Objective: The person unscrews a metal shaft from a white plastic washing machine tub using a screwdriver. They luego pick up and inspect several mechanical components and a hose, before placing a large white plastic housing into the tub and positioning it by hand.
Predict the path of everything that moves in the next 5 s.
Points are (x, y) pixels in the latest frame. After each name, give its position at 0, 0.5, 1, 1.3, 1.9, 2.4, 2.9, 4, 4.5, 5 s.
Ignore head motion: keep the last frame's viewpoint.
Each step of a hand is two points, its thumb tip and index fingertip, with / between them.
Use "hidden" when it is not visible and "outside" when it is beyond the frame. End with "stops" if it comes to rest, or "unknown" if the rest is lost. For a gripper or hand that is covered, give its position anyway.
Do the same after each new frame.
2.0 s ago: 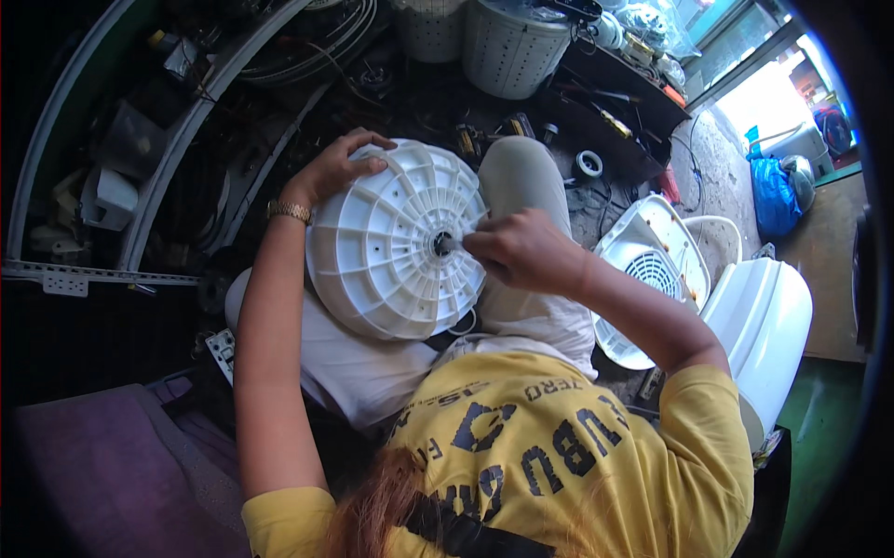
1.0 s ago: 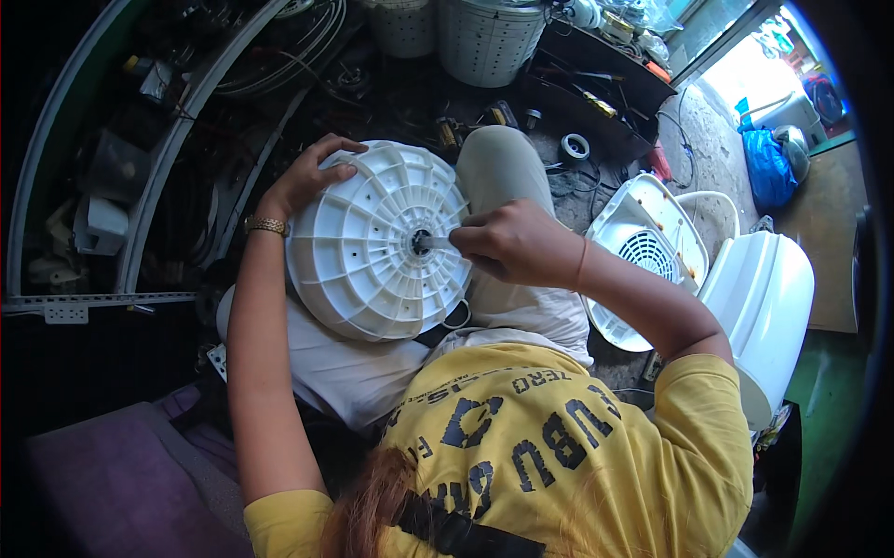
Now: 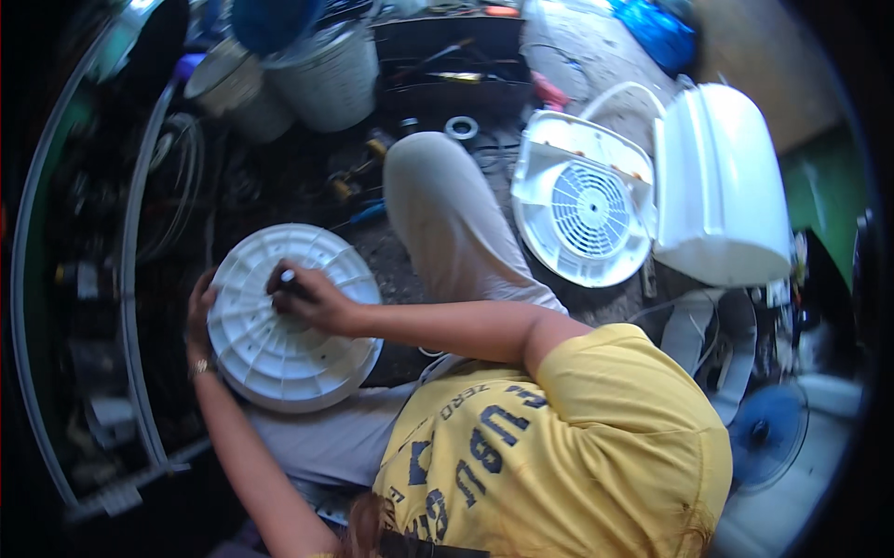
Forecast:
white ribbed plastic spin tub with metal shaft: (293, 318) (290, 206) (771, 291) (712, 387) (673, 366) (667, 326) (673, 356) (421, 241) stops
left hand: (213, 286)/(223, 268) (105, 209)/(110, 178) (181, 143)/(187, 129) (204, 142)/(209, 134) (239, 151)/(236, 144) (222, 167)/(219, 158) (254, 196)/(250, 189) (341, 439)/(362, 400) (105, 223)/(135, 173) unknown
right hand: (276, 295)/(276, 288) outside/(216, 29) unknown

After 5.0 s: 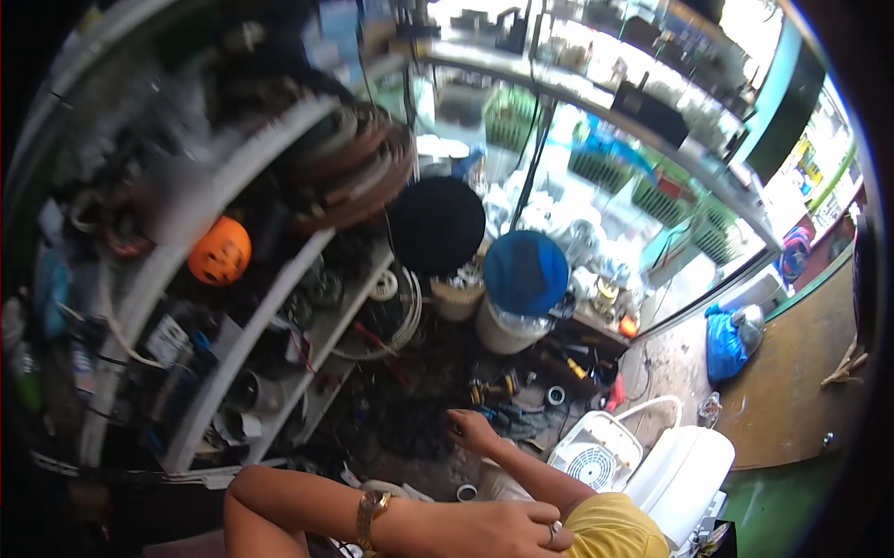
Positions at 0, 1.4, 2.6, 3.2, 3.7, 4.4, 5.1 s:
round black rubber seal with white collar: hidden hidden outside (443, 177) (404, 457) (509, 469) (467, 407)
clear plastic outer wrapper: hidden hidden outside (449, 170) (411, 433) (508, 454) (484, 388)
left hand: outside (453, 171)/(454, 168) (380, 308)/(379, 305) (439, 209)/(436, 160) (400, 436)/(397, 415) (498, 437)/(496, 431) (462, 390)/(441, 374)
right hand: (448, 431)/(447, 418) (493, 45)/(494, 41) outside (471, 184)/(464, 183) (432, 429)/(433, 425) (525, 440)/(525, 440) (496, 370)/(497, 383)

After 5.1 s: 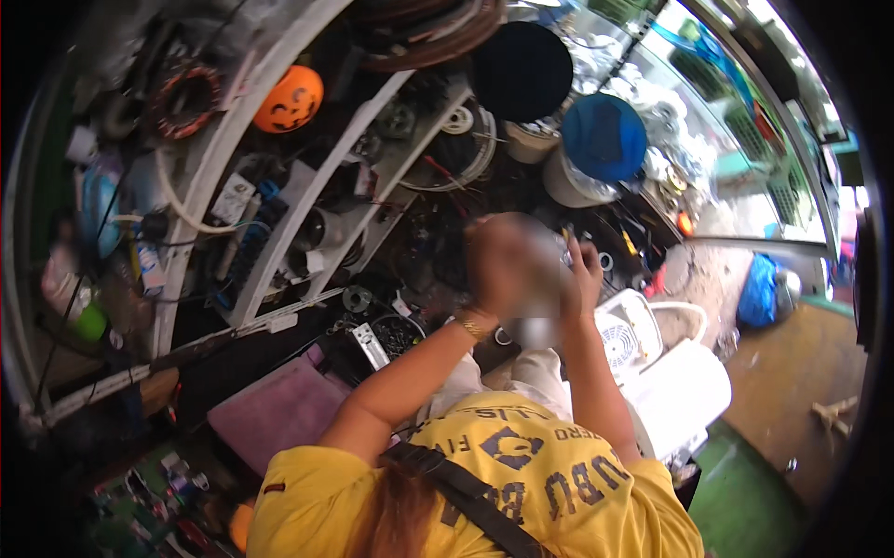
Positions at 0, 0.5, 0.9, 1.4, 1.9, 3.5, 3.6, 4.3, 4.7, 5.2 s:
round black rubber seal with white collar: (538, 268) (492, 289) (446, 275) (419, 343) (381, 256) (616, 250) (620, 252) (614, 261) (613, 273) (550, 311)
clear plastic outer wrapper: (556, 254) (555, 232) (539, 178) hidden hidden hidden hidden hidden hidden hidden
clear plastic bag with red print: hidden (510, 251) (439, 247) (420, 321) (390, 246) (528, 214) (536, 211) (578, 158) (582, 180) hidden
white plastic retaining ring: hidden hidden hidden hidden hidden hidden hidden hidden (616, 270) (548, 304)
left hand: (538, 252)/(521, 234) (496, 301)/(492, 249) (416, 264)/(453, 259) (410, 334)/(420, 325) (393, 250)/(386, 243) (522, 212)/(522, 208) (530, 210)/(530, 206) (598, 175)/(578, 162) (580, 203)/(583, 183) (543, 294)/(564, 291)
right hand: (568, 238)/(567, 251) (576, 218)/(570, 226) (531, 178)/(543, 167) (333, 77)/(332, 65) (353, 41)/(344, 30) (623, 252)/(621, 243) (626, 255)/(624, 245) (624, 270)/(627, 259) (600, 278)/(618, 283) (545, 328)/(550, 310)

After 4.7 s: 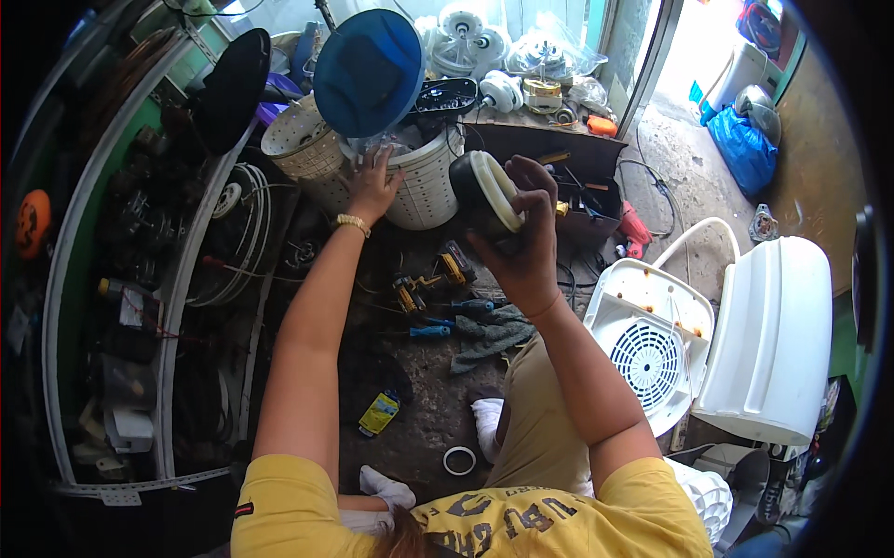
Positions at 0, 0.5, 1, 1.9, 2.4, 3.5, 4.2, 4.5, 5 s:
round black rubber seal with white collar: (483, 193) (397, 383) (407, 440) (357, 434) (394, 460) (402, 401) (400, 406) (414, 380) (411, 380)
white plastic retaining ring: (497, 191) (405, 361) (434, 416) (450, 395) hidden (422, 419) stops
left hand: (404, 178)/(391, 150) (350, 348)/(409, 316) (407, 453)/(400, 407) (322, 426)/(348, 414) (365, 444)/(376, 443) (405, 424)/(396, 405) (410, 428)/(385, 401) (395, 422)/(369, 401) (387, 408)/(387, 398)
right hand: (475, 231)/(511, 200) (409, 426)/(386, 377) (436, 423)/(425, 385) (438, 408)/(440, 379) (398, 433)/(400, 427) (431, 405)/(425, 402) (413, 420)/(418, 384) (423, 395)/(431, 376) (418, 370)/(424, 356)

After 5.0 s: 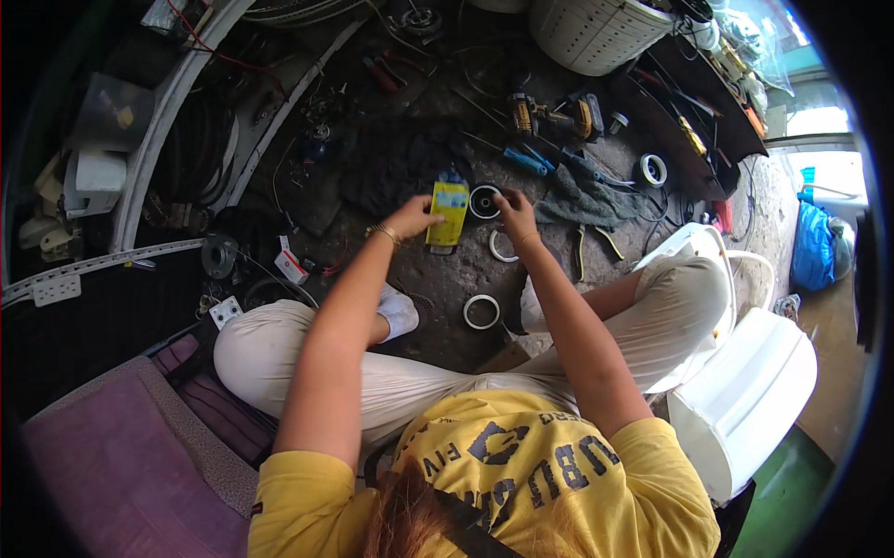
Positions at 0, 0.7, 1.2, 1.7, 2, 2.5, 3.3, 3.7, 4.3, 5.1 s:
yellow and blue grease pouch: (447, 213) (474, 285) (531, 319) (490, 260) (506, 248) (516, 251) (527, 300) (524, 314) (533, 315) (601, 251)
left hand: (445, 219)/(448, 208) (498, 278)/(506, 259) (537, 306)/(525, 290) (503, 263)/(497, 248) (486, 225)/(485, 204) (514, 270)/(521, 261) (527, 311)/(522, 296) (530, 318)/(529, 296) (534, 315)/(529, 291) (469, 206)/(459, 211)
right hand: (500, 196)/(511, 185) (505, 251)/(509, 242) (637, 148)/(622, 148) (606, 198)/(588, 173) (524, 263)/(502, 224) (519, 274)/(512, 250) (540, 306)/(527, 293) (545, 305)/(540, 288) (544, 305)/(548, 297) (614, 235)/(606, 219)

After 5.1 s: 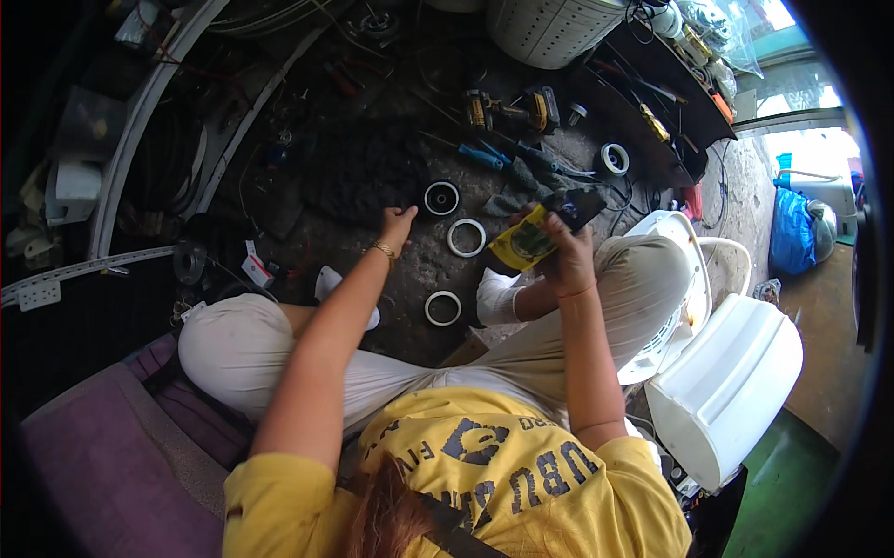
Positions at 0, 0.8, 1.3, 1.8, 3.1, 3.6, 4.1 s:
round black rubber seal with white collar: (441, 198) (436, 177) (408, 246) (394, 263) (406, 258) (413, 266) (416, 275)
yellow and blue grease pouch: (538, 234) (527, 248) (502, 289) (488, 283) (499, 273) (504, 259) (501, 249)
left hand: (415, 205)/(407, 211) (420, 189)/(440, 184) (324, 233)/(416, 182) (304, 252)/(378, 188) (331, 215)/(417, 190) (343, 209)/(430, 208) (355, 210)/(436, 224)
right hand: (550, 216)/(542, 201) (527, 222)/(524, 214) (488, 275)/(487, 264) (468, 284)/(471, 264) (480, 266)/(489, 242) (487, 257)/(492, 226) (487, 249)/(486, 220)

